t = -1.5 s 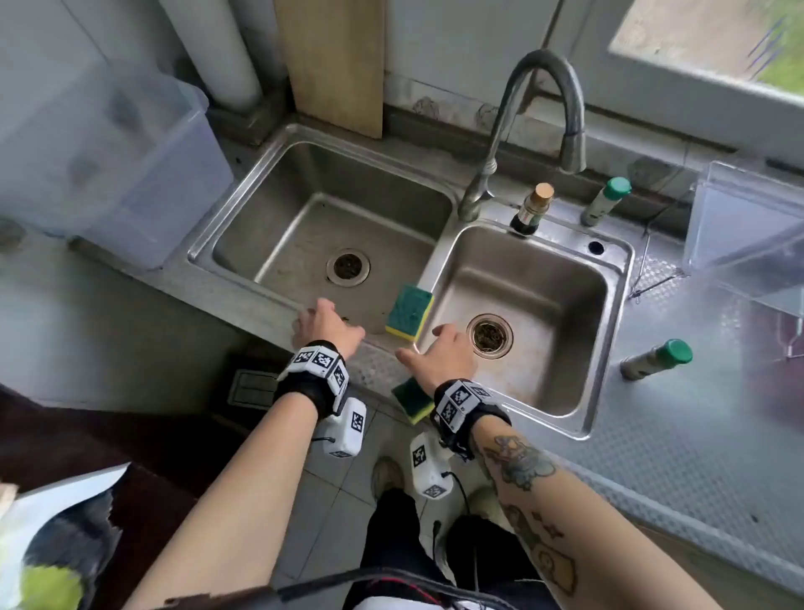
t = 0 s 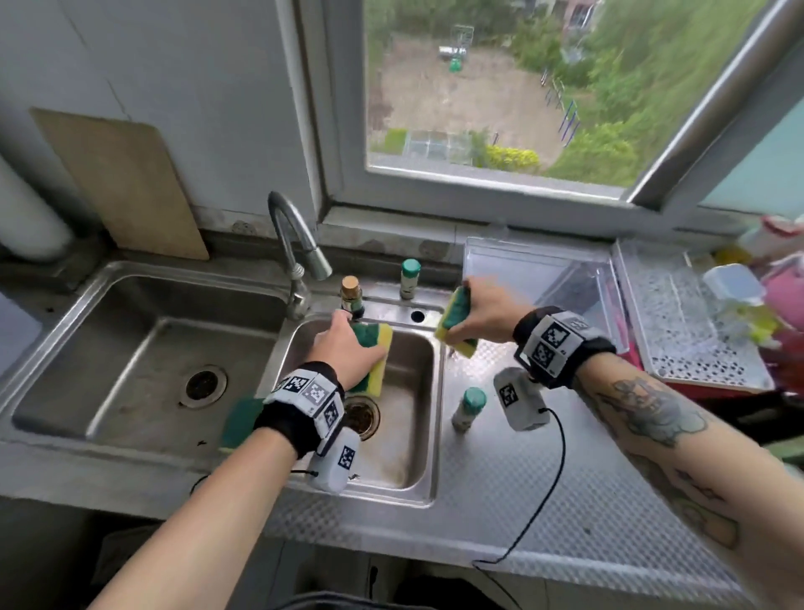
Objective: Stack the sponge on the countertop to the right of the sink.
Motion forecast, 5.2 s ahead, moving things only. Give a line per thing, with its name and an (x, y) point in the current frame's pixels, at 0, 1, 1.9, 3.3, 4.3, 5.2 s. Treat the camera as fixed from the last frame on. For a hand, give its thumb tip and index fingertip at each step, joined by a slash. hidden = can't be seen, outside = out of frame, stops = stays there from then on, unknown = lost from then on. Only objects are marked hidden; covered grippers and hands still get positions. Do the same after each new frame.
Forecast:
green and yellow sponge: (457, 319) (476, 252) hidden (480, 273) stops
green and yellow sponge: (372, 352) (445, 280) (484, 242) (484, 242) (479, 247) (479, 247)
green and yellow sponge: (241, 424) (241, 424) (241, 424) (241, 424) hidden (336, 346)
left hand: (386, 346)/(354, 320) (457, 279)/(428, 261) (500, 241)/(465, 233) (434, 284)/(420, 275) (275, 414)/(248, 397) (348, 363)/(311, 327)
right hand: (441, 340)/(458, 305) (470, 273)/(477, 243) (475, 285)/(485, 222) (482, 273)/(492, 235) (343, 346)/(347, 322) (331, 400)/(340, 324)

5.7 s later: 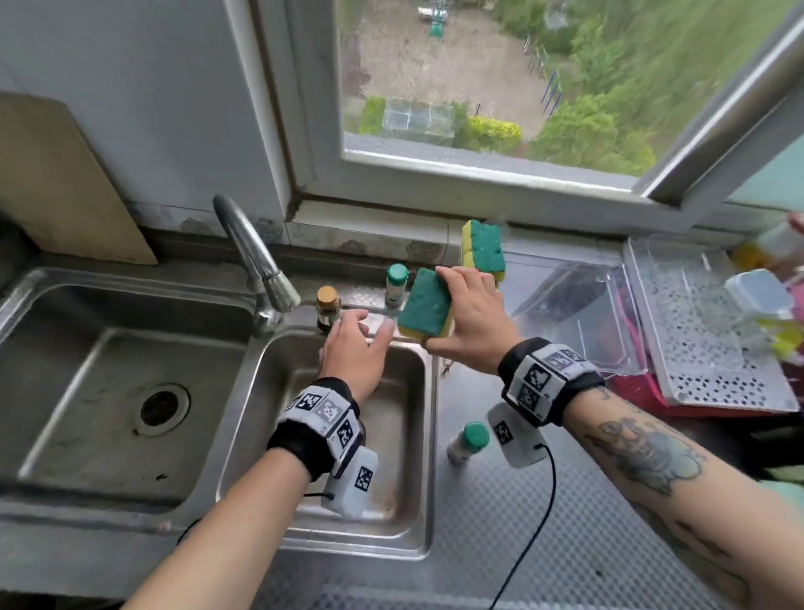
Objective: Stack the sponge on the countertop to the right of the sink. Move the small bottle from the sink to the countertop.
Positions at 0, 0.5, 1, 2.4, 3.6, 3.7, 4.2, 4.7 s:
green and yellow sponge: (426, 306) (495, 232) (490, 239) stops
small dark bottle with cork cap: (328, 308) (328, 308) (328, 308) (334, 302) (508, 419) (534, 419) (595, 404) (603, 401)
small bottle with green cap: (467, 443) (467, 443) (467, 443) (467, 443) (563, 424) (583, 424) (611, 413) (619, 410)
left hand: (389, 320)/(368, 313) (377, 335)/(377, 339) (393, 322)/(394, 325) (343, 319)/(332, 280) (518, 435)/(510, 408) (544, 434)/(536, 407) (593, 416)/(588, 397) (598, 413)/(592, 383)
right hand: (421, 341)/(439, 271) (493, 262)/(495, 211) (489, 274)/(489, 217) (460, 403)/(468, 371) (555, 427)/(557, 407) (579, 427)/(582, 409) (617, 417)/(620, 394) (616, 425)/(624, 390)

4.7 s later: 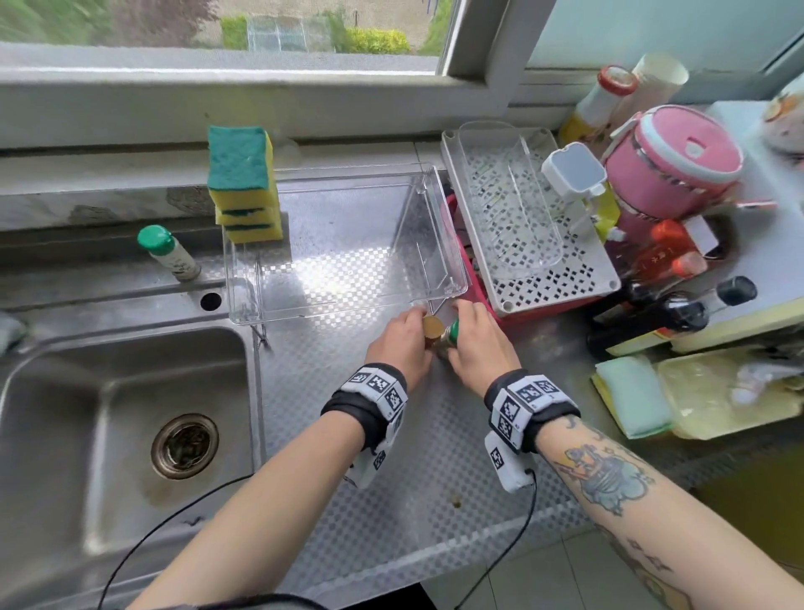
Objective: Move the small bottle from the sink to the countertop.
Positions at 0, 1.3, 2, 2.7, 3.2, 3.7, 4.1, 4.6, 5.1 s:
small bottle with green cap: (167, 253) (167, 253) (158, 249) (153, 248) (151, 247) (152, 254) (150, 248) (159, 246) (167, 252)
left hand: (430, 345)/(424, 313) (144, 302)/(122, 280) (166, 263)/(144, 233) (158, 252)/(136, 234) (168, 264)/(138, 240) (166, 291)/(128, 264) (160, 273)/(126, 215) (167, 270)/(147, 220) (173, 266)/(159, 236)
right hand: (452, 352)/(456, 311) (232, 407)/(232, 397) (246, 416)/(248, 402) (243, 423)/(249, 410) (254, 437)/(259, 422) (258, 471)/(259, 448) (273, 478)/(276, 452) (271, 473)/(270, 451) (275, 395)/(277, 379)

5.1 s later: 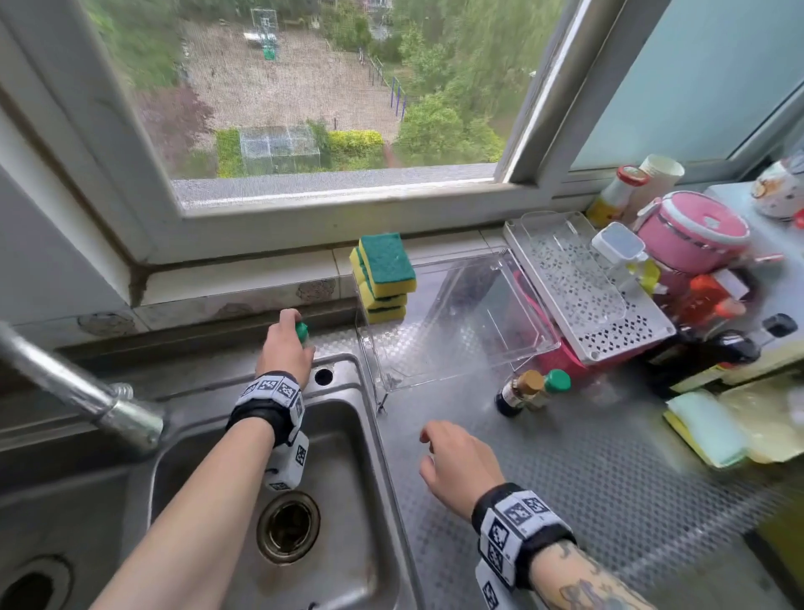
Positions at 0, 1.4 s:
small bottle with green cap: (301, 336) (497, 396)
left hand: (310, 347)/(298, 323) (504, 406)/(497, 387)
right hand: (427, 452)/(421, 438) (548, 467)/(546, 456)

